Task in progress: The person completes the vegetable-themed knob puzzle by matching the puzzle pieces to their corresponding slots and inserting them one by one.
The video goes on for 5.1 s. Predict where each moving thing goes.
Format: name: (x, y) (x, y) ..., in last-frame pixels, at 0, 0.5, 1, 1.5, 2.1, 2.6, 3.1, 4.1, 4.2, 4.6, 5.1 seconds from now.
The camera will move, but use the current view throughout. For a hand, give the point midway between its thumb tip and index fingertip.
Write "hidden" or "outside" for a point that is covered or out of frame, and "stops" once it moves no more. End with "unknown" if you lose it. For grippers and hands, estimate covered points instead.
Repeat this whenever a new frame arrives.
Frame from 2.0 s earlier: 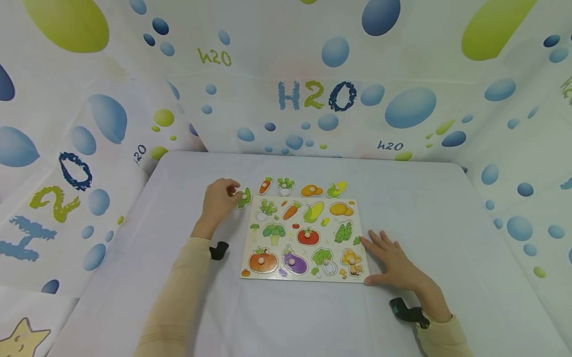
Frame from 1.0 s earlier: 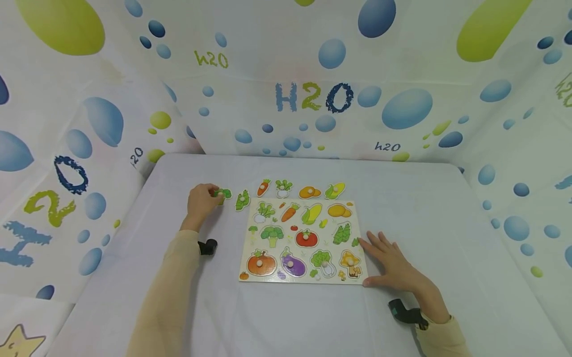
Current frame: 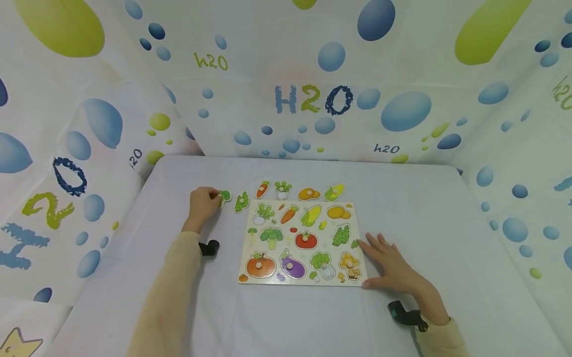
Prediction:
broccoli puzzle piece: (223, 197) (228, 201) (256, 216) (269, 230) (272, 234) stops
left hand: (213, 194) (220, 198) (247, 215) (262, 229) (265, 234) (266, 237) (263, 238) (254, 221) (251, 215) (235, 198) (235, 201)

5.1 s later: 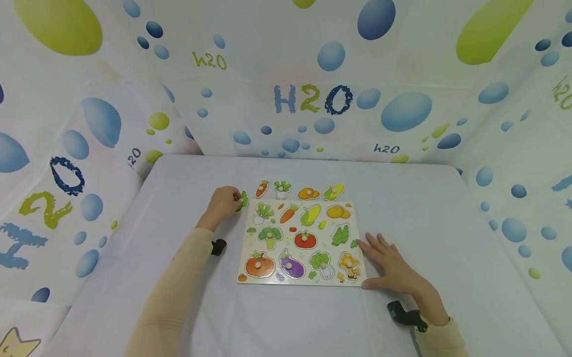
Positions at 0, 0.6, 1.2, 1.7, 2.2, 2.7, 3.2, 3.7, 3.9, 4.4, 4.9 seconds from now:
green pea pod puzzle piece: (243, 200) (243, 200) (257, 196) (301, 201) (334, 217) (343, 233) stops
left hand: (234, 200) (234, 201) (249, 198) (291, 203) (322, 218) (335, 231) (335, 233) (335, 233) (334, 233) (333, 232) (289, 186)

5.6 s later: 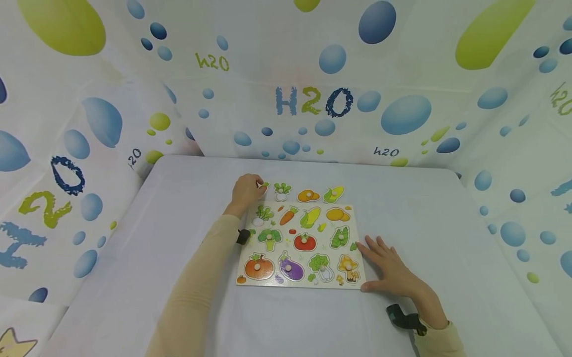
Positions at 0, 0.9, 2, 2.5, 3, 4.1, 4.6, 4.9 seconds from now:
carrot puzzle piece: (262, 188) (262, 190) (287, 201) (290, 213) stops
left hand: (257, 186) (255, 189) (278, 202) (281, 211) (281, 216) (281, 209) (274, 186) (274, 189)

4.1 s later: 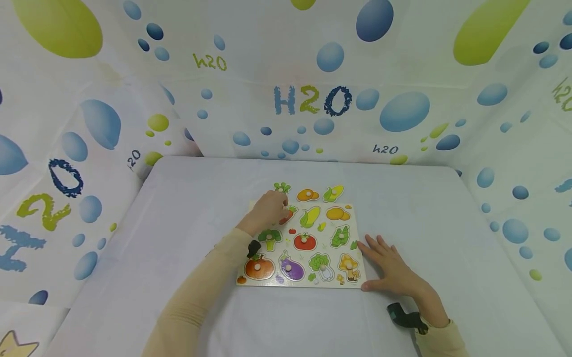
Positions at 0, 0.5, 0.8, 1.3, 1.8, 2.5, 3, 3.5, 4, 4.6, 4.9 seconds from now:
white radish puzzle piece: (282, 189) (282, 189) (283, 192) (283, 191) (283, 191) (268, 194) (267, 206) (266, 214) stops
left hand: (281, 208) (273, 186) (274, 189) (274, 192) (273, 190) (258, 193) (256, 206) (254, 214) stops

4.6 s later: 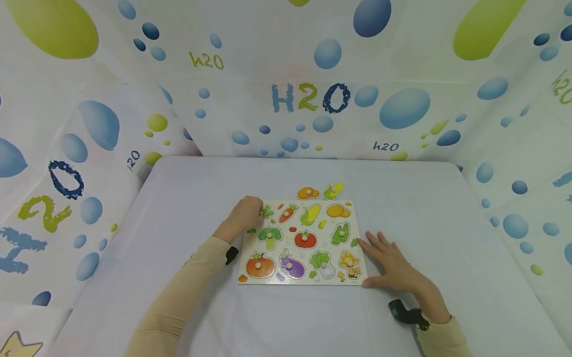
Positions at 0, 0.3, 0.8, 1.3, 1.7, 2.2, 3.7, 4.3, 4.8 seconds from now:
potato puzzle piece: (308, 192) (308, 192) (308, 192) (308, 192) (310, 194) (311, 194) (336, 205) (341, 212) (341, 212)
left hand: (253, 216) (253, 215) (279, 192) (303, 185) (303, 191) (303, 192) (327, 203) (332, 209) (332, 209)

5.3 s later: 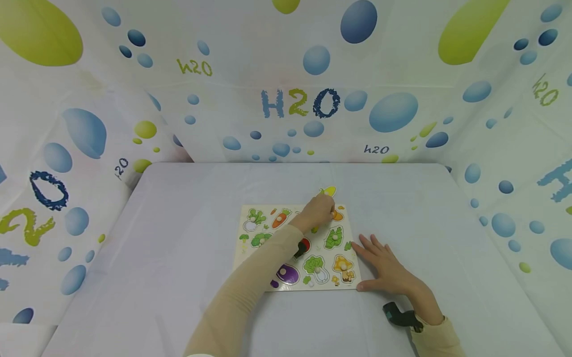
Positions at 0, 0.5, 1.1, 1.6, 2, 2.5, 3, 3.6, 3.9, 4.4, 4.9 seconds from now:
corn puzzle piece: (328, 192) (328, 192) (328, 192) (329, 194) (329, 195) (322, 190) (311, 195) (307, 213) (305, 217) stops
left hand: (325, 213) (324, 207) (322, 187) (321, 192) (321, 192) (314, 188) (303, 195) (300, 210) (300, 216) stops

